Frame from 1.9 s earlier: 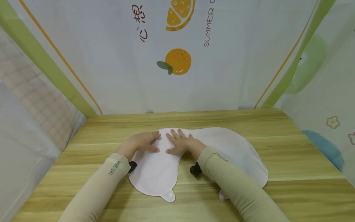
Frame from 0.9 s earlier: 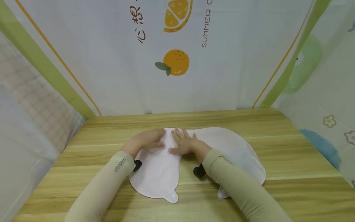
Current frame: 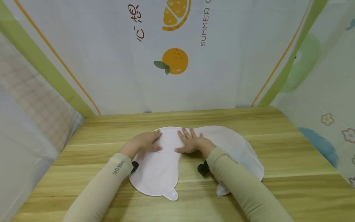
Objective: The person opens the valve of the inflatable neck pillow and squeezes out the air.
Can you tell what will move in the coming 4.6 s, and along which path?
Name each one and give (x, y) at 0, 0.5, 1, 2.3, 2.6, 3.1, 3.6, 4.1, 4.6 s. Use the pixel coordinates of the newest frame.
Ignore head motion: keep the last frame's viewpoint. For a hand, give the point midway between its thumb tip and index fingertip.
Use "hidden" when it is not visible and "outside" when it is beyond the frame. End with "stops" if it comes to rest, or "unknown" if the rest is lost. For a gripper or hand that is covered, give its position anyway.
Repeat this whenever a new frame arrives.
left hand: (159, 141) (159, 141) (167, 142) (161, 144) (166, 142) (163, 144) (161, 144) (159, 144) unknown
right hand: (174, 140) (180, 139) (179, 141) (192, 138) (189, 138) (191, 141) (197, 140) (201, 140) (202, 140)

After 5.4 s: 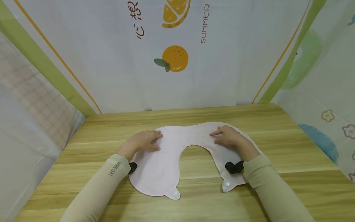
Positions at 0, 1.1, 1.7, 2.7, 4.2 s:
left hand: (158, 143) (158, 142) (158, 144) (156, 145) (157, 159)
right hand: (210, 139) (223, 135) (210, 145) (216, 151) (218, 161)

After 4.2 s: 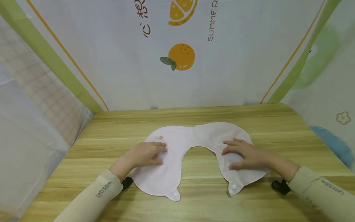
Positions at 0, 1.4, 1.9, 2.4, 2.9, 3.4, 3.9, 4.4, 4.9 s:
left hand: (162, 158) (147, 158) (161, 141) (165, 139) (162, 140) (159, 140) (158, 141) (154, 142) (146, 145)
right hand: (224, 162) (251, 150) (231, 126) unknown

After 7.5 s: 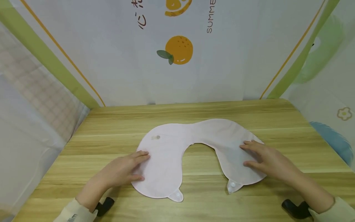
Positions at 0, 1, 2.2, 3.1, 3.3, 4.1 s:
pale pink inflatable neck pillow: (195, 134) (195, 132) (195, 128) (195, 123) (195, 121) (194, 117)
left hand: (144, 168) (145, 165) (147, 157) (148, 150) (148, 148) (149, 143)
right hand: (239, 157) (237, 154) (235, 150) (233, 143) (232, 141) (228, 134)

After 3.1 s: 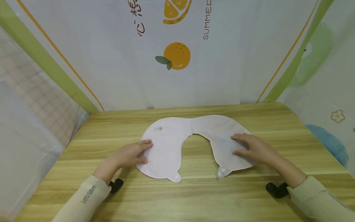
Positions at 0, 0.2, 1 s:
right hand: (230, 146) (230, 144) (226, 137)

